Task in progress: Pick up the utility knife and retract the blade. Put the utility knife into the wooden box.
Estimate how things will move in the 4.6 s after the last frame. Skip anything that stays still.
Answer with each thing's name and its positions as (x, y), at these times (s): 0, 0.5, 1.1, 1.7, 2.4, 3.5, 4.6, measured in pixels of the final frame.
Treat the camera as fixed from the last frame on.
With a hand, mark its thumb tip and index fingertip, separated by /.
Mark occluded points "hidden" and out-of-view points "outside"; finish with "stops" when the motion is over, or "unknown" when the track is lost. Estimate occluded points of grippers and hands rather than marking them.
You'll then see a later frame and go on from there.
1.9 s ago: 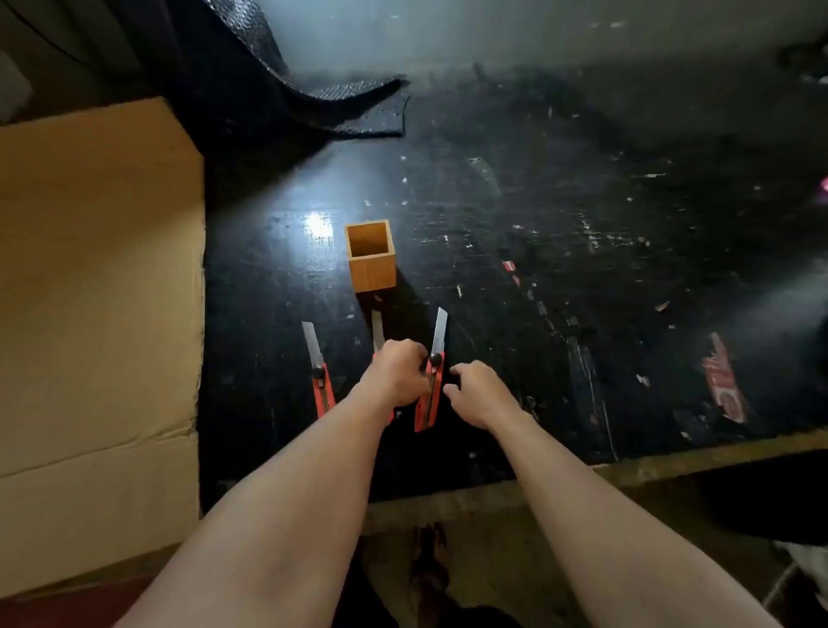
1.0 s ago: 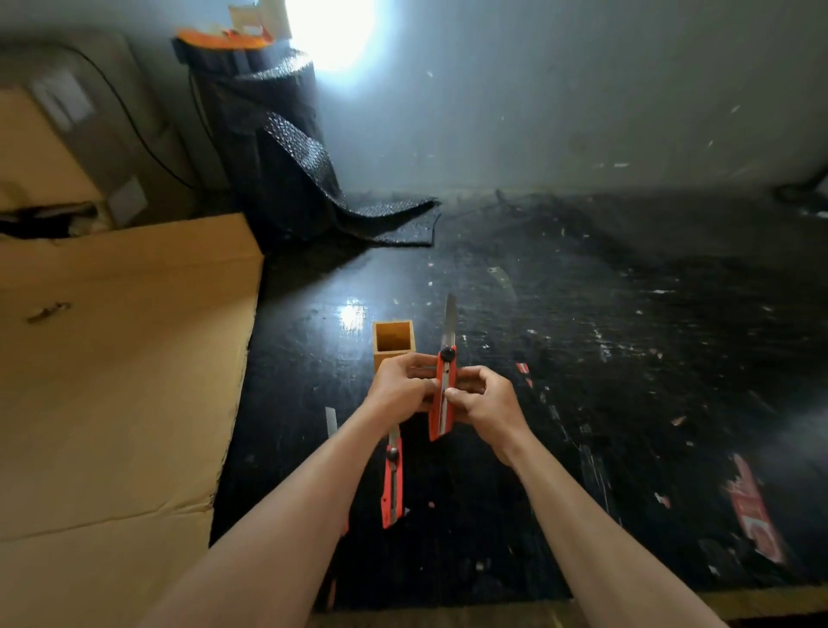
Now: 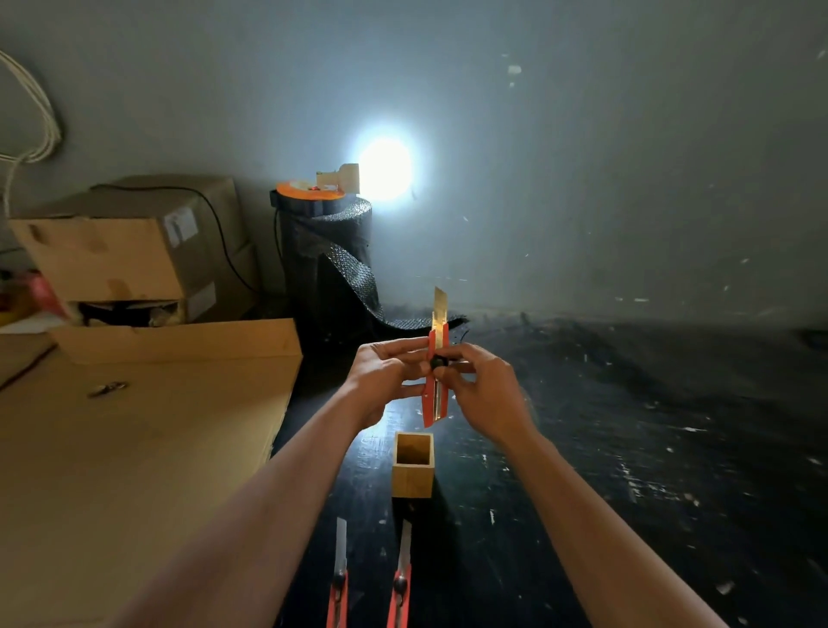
red utility knife: (437, 369) (440, 358) (440, 340) (444, 338) (441, 343) (436, 397) (422, 437)
left hand: (427, 370)/(434, 346) (430, 358)/(438, 337) (428, 337)/(434, 314) (433, 332)/(437, 310) (429, 337)/(434, 314) (415, 442)/(395, 408) (412, 463)/(392, 432)
right hand: (441, 367)/(439, 352) (440, 383)/(438, 366) (436, 367)/(444, 355) (437, 369)/(447, 355) (436, 376)/(443, 360) (437, 399)/(443, 388) (434, 428)/(438, 419)

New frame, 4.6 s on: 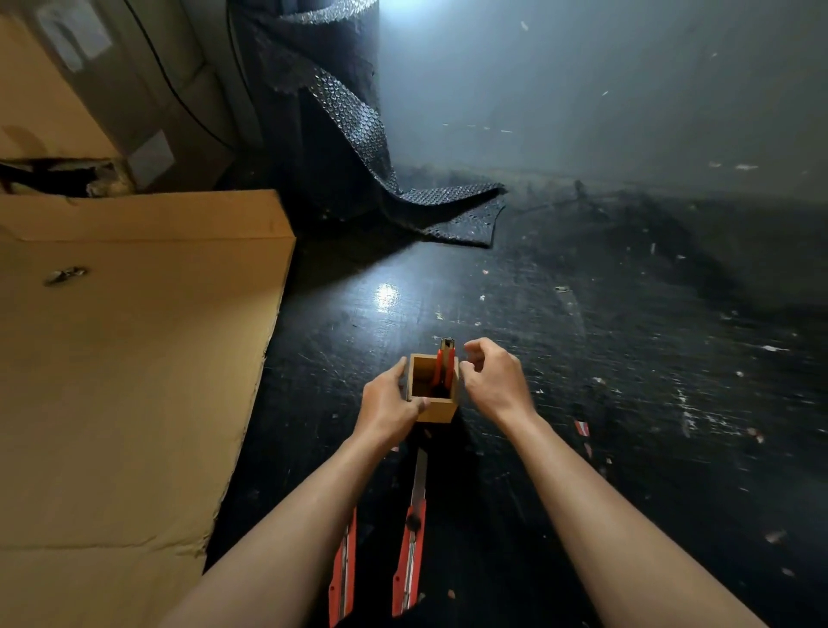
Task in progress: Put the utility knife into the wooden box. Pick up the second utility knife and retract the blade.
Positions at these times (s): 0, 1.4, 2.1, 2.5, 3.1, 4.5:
red utility knife: (410, 546) (426, 504) (517, 224) (533, 156) (552, 135) (519, 182)
left hand: (431, 399)/(406, 356) (419, 483)/(427, 454) (489, 233)/(499, 165) (490, 163)/(505, 85) (514, 155)/(518, 73) (486, 205)/(493, 125)
right hand: (462, 360)/(466, 346) (436, 491)/(440, 462) (531, 163)/(524, 116) (521, 163)/(513, 138) (511, 219)/(524, 190) (498, 237)/(514, 212)

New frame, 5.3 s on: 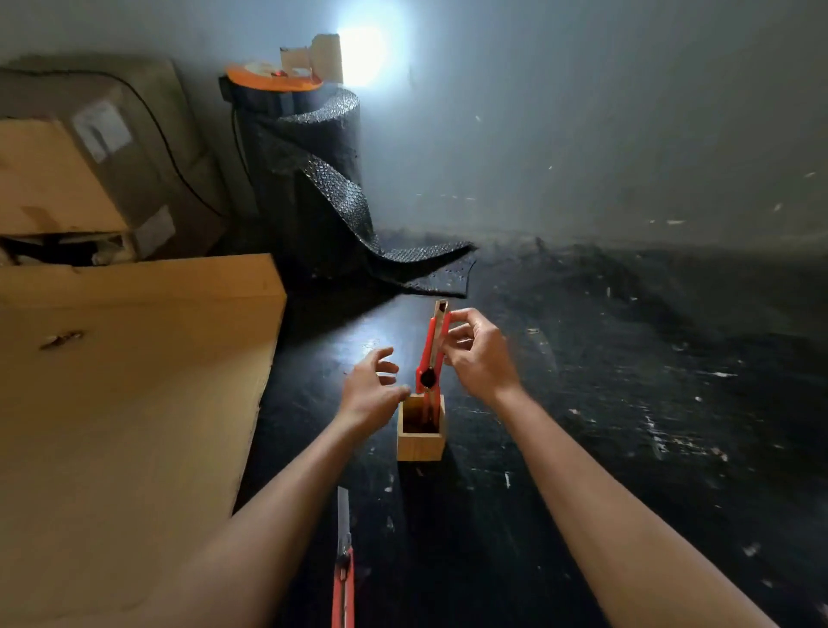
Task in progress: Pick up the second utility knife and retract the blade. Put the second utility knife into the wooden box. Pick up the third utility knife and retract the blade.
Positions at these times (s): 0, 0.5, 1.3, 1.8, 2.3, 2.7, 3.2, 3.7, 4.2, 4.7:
red utility knife: (432, 356) (411, 400) (428, 425) stops
red utility knife: (343, 580) (343, 580) (343, 580) (329, 619) (333, 598) (359, 507) (442, 417) (418, 393) (417, 390) (431, 386)
left hand: (415, 390)/(394, 349) (414, 441)/(400, 394) (388, 468)/(373, 431) (337, 586)/(329, 551) (345, 570)/(351, 536) (377, 454)/(385, 406) (415, 369)/(437, 315) (411, 346)/(428, 293) (416, 338)/(424, 288) (419, 330)/(425, 277)
right hand: (432, 331)/(441, 325) (415, 384)/(417, 382) (418, 429)/(417, 414) (359, 583)/(356, 568) (359, 569)/(355, 549) (395, 443)/(401, 421) (453, 296)/(443, 275) (435, 319)/(430, 292) (427, 370)/(425, 341) (420, 369)/(443, 345)

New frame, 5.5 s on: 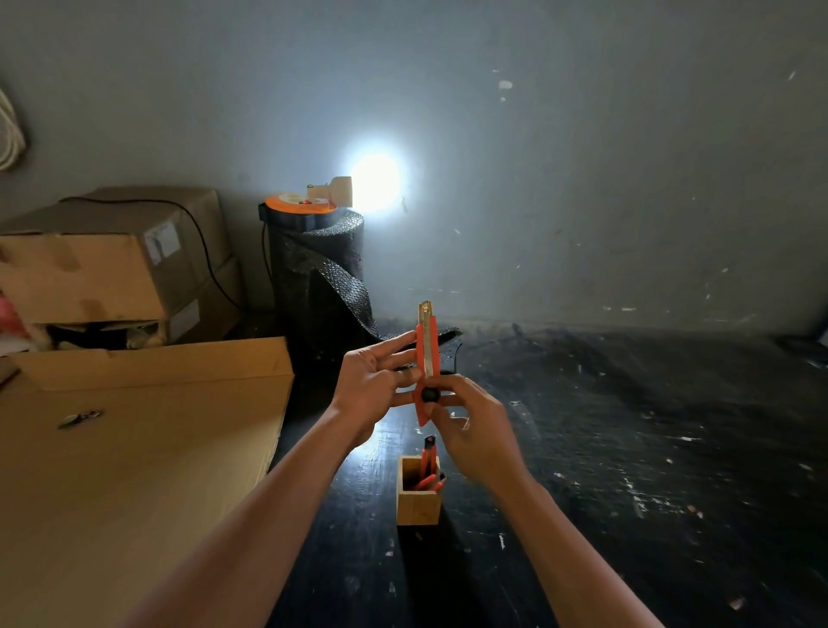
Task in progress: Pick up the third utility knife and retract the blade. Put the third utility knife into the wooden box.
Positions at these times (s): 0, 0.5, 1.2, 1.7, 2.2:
red utility knife: (426, 364) (421, 375) (423, 393) (422, 439) (411, 459)
left hand: (414, 370)/(417, 334) (412, 387)/(414, 351) (413, 406)/(416, 372) (419, 487)/(397, 445) (416, 491)/(406, 453)
right hand: (423, 402)/(425, 380) (417, 415)/(420, 398) (423, 365)/(429, 356) (427, 420)/(429, 418) (417, 439)/(415, 442)

